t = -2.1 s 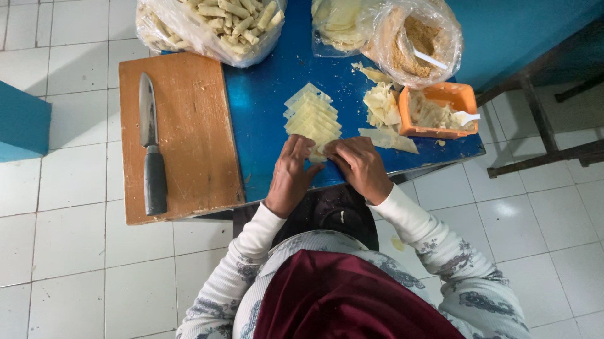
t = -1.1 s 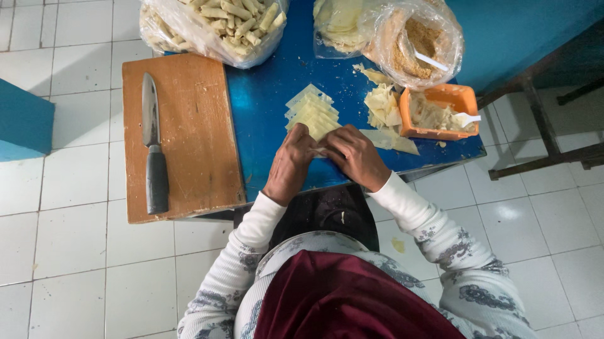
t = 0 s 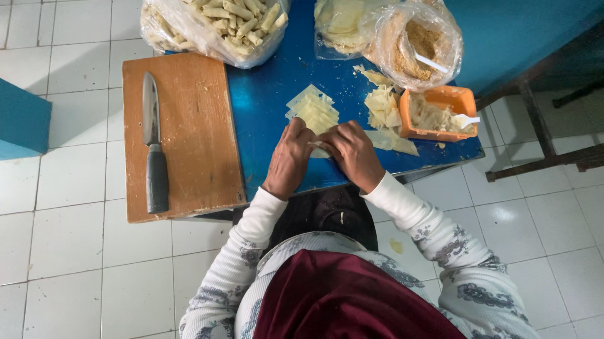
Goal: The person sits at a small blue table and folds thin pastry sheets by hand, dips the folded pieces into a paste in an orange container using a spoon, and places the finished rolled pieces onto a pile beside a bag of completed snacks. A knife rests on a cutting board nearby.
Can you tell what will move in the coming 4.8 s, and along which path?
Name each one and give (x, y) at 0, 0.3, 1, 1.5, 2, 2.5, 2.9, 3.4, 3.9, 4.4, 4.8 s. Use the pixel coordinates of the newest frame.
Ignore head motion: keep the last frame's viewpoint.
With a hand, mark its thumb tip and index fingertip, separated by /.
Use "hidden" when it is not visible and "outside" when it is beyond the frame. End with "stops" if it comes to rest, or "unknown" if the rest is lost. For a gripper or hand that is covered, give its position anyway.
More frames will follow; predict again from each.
white plastic spoon: (430, 62) (430, 62) (430, 62) (430, 62) (429, 63) (428, 63) (439, 58) (433, 70) (418, 74) (336, 140) (335, 142)
thin pastry sheet: (317, 144) (314, 141) (320, 127) (322, 107) hidden hidden hidden hidden hidden hidden hidden
left hand: (314, 147)/(312, 139) (310, 146)/(309, 135) (325, 172)/(317, 146) (329, 175)/(326, 148) (331, 175)/(327, 149) (329, 175)/(326, 151) (328, 175)/(325, 151) (327, 175)/(325, 151) (314, 163)/(310, 145) (299, 152)/(289, 147) (300, 149)/(296, 141)
right hand: (323, 144)/(321, 136) (328, 145)/(324, 133) (319, 134)/(306, 111) (326, 108)/(319, 86) outside (430, 68)/(437, 64) (457, 68)/(458, 71) (448, 72)/(446, 70) (432, 83)/(428, 76) (352, 140)/(353, 136) (356, 144)/(355, 139)

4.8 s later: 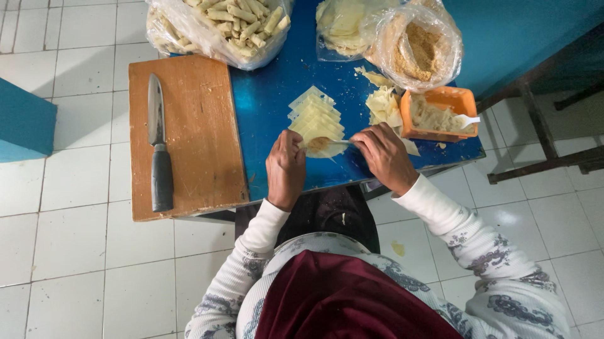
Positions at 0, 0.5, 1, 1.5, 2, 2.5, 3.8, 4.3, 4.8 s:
white plastic spoon: (336, 142) (335, 144) (437, 49) (424, 72) stops
left hand: (302, 149)/(298, 141) (308, 148)/(301, 137) (308, 148)/(304, 134) (307, 149)/(307, 134) (309, 150)/(307, 135) (313, 150)/(311, 132) (314, 141)/(314, 139) (313, 138)/(314, 137) (320, 141)/(315, 135)
right hand: (357, 144)/(356, 139) (363, 148)/(359, 143) (450, 63)/(451, 59) (353, 144)/(346, 137) (348, 145)/(345, 138) (337, 156)/(331, 144) (326, 144)/(323, 137) (326, 141)/(325, 134) (325, 138)/(323, 133)

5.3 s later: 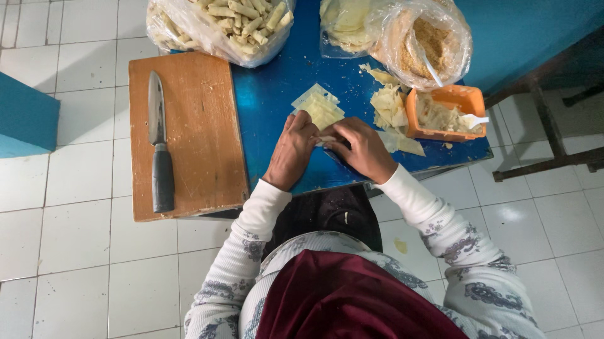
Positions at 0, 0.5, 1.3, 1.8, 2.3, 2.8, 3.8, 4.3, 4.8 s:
thin pastry sheet: (323, 140) (321, 137) (326, 121) (319, 120) (277, 8) hidden hidden hidden hidden
left hand: (317, 140)/(316, 137) (317, 139)/(316, 131) (323, 159)/(319, 136) (330, 158)/(325, 133) (334, 161)/(331, 136) (322, 151)/(311, 124) (323, 142)/(309, 112) (322, 138)/(307, 112) (318, 135)/(307, 104)
right hand: (330, 143)/(330, 132) (328, 136)/(327, 128) (337, 124)/(320, 105) (324, 123)/(318, 115) (316, 17)/(301, 8) (348, 111)/(329, 98) (341, 108)/(325, 93) (339, 106)/(314, 88) (433, 54)/(425, 47)

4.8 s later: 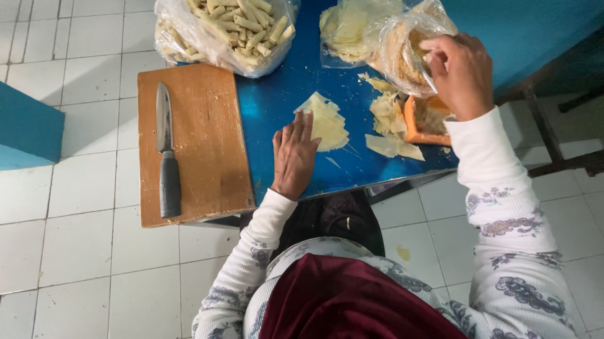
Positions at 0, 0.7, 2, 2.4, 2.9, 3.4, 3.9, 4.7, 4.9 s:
white plastic spoon: (427, 77) (438, 64) (439, 67) (358, 118) (340, 137) (338, 138) (436, 63) (429, 62) (429, 62)
left hand: (319, 141)/(309, 111) (310, 152)/(301, 144) (312, 142)/(309, 141) (310, 147)/(304, 132) (312, 146)/(302, 128) (311, 146)/(302, 127) (314, 144)/(307, 123) (323, 153)/(319, 130) (324, 154)/(321, 130)
right hand: (429, 62)/(421, 55) (455, 77)/(454, 72) (461, 81)/(456, 74) (382, 123)/(378, 118) (366, 139)/(360, 134) (369, 142)/(362, 138) (457, 80)/(454, 75) (352, 142)/(347, 132) (348, 142)/(344, 130)

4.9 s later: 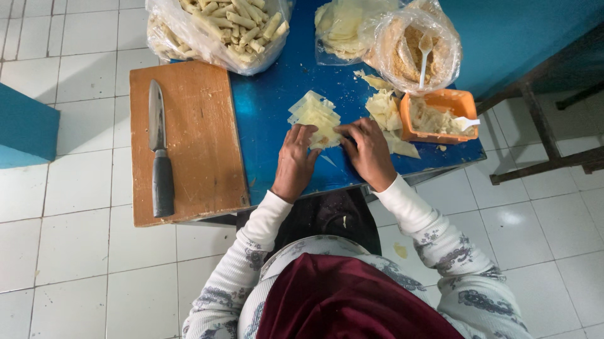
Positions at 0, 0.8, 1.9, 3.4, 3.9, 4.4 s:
left hand: (319, 152)/(316, 128) (320, 153)/(316, 132) (312, 133)/(313, 133) (317, 140)/(316, 134) (315, 135)/(313, 129) (308, 124)/(310, 125)
right hand: (344, 140)/(339, 129) (339, 146)/(331, 134) (335, 135)/(327, 126) (326, 136)/(325, 129) stops

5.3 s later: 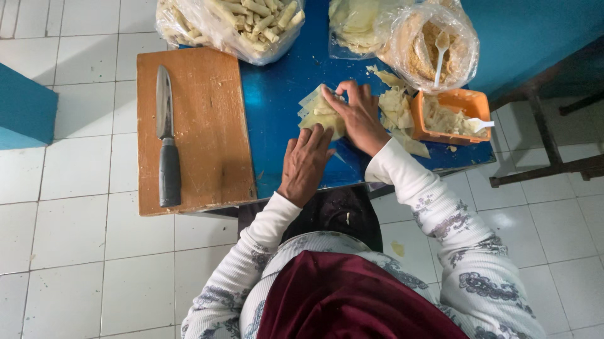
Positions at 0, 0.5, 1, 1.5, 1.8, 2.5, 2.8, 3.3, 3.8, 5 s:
white plastic spoon: (441, 57) (441, 57) (440, 57) (439, 58) (437, 55) (448, 53) (454, 52) (463, 50) (445, 67) (340, 126)
thin pastry sheet: (326, 109) (329, 95) hidden hidden hidden hidden hidden hidden hidden hidden
left hand: (331, 154)/(329, 129) (336, 155)/(330, 128) (337, 156)/(333, 129) (335, 156)/(332, 131) (335, 156)/(332, 131) (334, 156)/(331, 131) (334, 156)/(331, 132) (333, 156)/(331, 132) (333, 156)/(330, 133) (306, 130)/(303, 126)
right hand: (347, 112)/(323, 86) (333, 95)/(332, 58) outside (446, 72)/(453, 74) (433, 62)/(447, 63) (468, 39)/(477, 36) (483, 55)/(485, 59) (479, 58)/(482, 62) (459, 72)/(462, 72) (353, 125)/(354, 125)

